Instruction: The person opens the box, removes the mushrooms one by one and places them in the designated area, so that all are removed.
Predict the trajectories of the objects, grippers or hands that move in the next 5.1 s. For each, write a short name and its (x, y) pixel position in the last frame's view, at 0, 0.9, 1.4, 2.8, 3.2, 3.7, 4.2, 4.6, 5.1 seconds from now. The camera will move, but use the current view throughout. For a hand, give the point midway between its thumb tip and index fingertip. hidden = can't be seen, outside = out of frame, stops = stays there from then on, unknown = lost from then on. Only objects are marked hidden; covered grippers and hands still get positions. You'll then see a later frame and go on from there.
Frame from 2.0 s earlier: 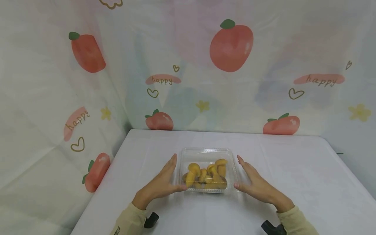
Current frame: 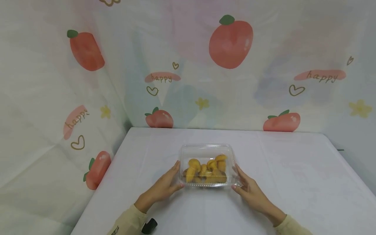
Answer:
left hand: (188, 172) (189, 172) (189, 171) (186, 156) (185, 146) (187, 138) (188, 133) stops
right hand: (239, 173) (242, 173) (243, 174) (244, 159) (244, 149) (243, 140) (243, 135) (241, 134) (238, 134)

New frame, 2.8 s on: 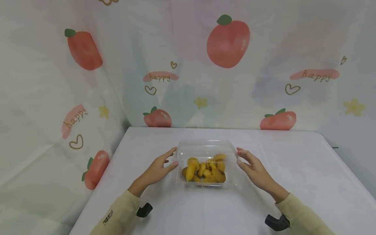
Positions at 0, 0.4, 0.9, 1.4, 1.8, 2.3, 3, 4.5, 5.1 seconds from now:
left hand: (185, 154) (184, 144) (186, 137) (187, 132) (186, 130) (187, 130) (187, 132) (183, 139) (180, 142)
right hand: (242, 157) (242, 147) (241, 138) (241, 133) (239, 133) (235, 133) (234, 135) (235, 139) (236, 140)

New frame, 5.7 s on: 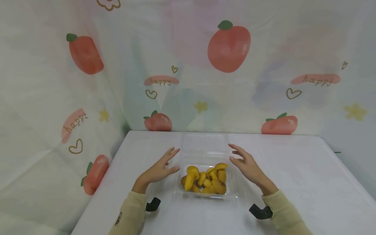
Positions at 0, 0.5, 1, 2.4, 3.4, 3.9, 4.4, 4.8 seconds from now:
yellow mushroom with a broad cap: (216, 188) (216, 188) (216, 188) (216, 188) (216, 188) (216, 186) (217, 176) (219, 170)
left hand: (186, 157) (187, 168) (187, 171) unknown
right hand: (235, 150) (229, 158) (225, 168) (223, 177) (223, 185) (223, 182) (225, 172) (229, 164)

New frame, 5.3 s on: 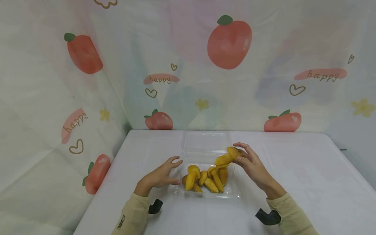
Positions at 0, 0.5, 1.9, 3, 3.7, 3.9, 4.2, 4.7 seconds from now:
yellow mushroom with a broad cap: (227, 157) (231, 161) (239, 152) (244, 149) (246, 153) (247, 154) (247, 156) (245, 161)
right hand: (240, 150) (241, 150) (246, 145) (247, 152) (250, 155) (250, 155) (250, 157) (248, 163)

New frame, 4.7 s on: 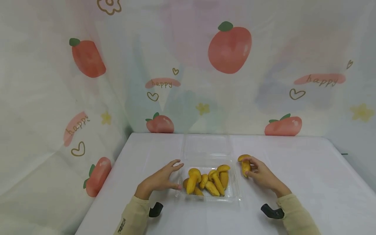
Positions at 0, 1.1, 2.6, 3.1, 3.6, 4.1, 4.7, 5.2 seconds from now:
right hand: (249, 167) (247, 170) (255, 166) (249, 162) (242, 163) (236, 164) (228, 170) (221, 178)

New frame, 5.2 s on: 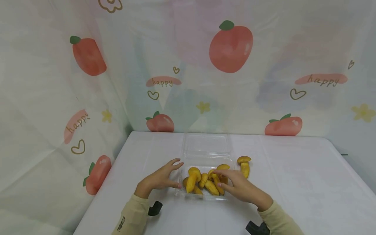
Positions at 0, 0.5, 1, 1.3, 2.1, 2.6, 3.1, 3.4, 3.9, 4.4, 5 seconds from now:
yellow mushroom with a slender stem: (216, 181) (216, 181) (216, 181) (216, 180) (220, 170) (222, 167) (223, 164) (223, 162) (229, 161) (233, 161) (242, 157)
right hand: (221, 177) (220, 181) (220, 185) (220, 184) (225, 173) (229, 170) (227, 168) (228, 167) (233, 166) (237, 165) (245, 161)

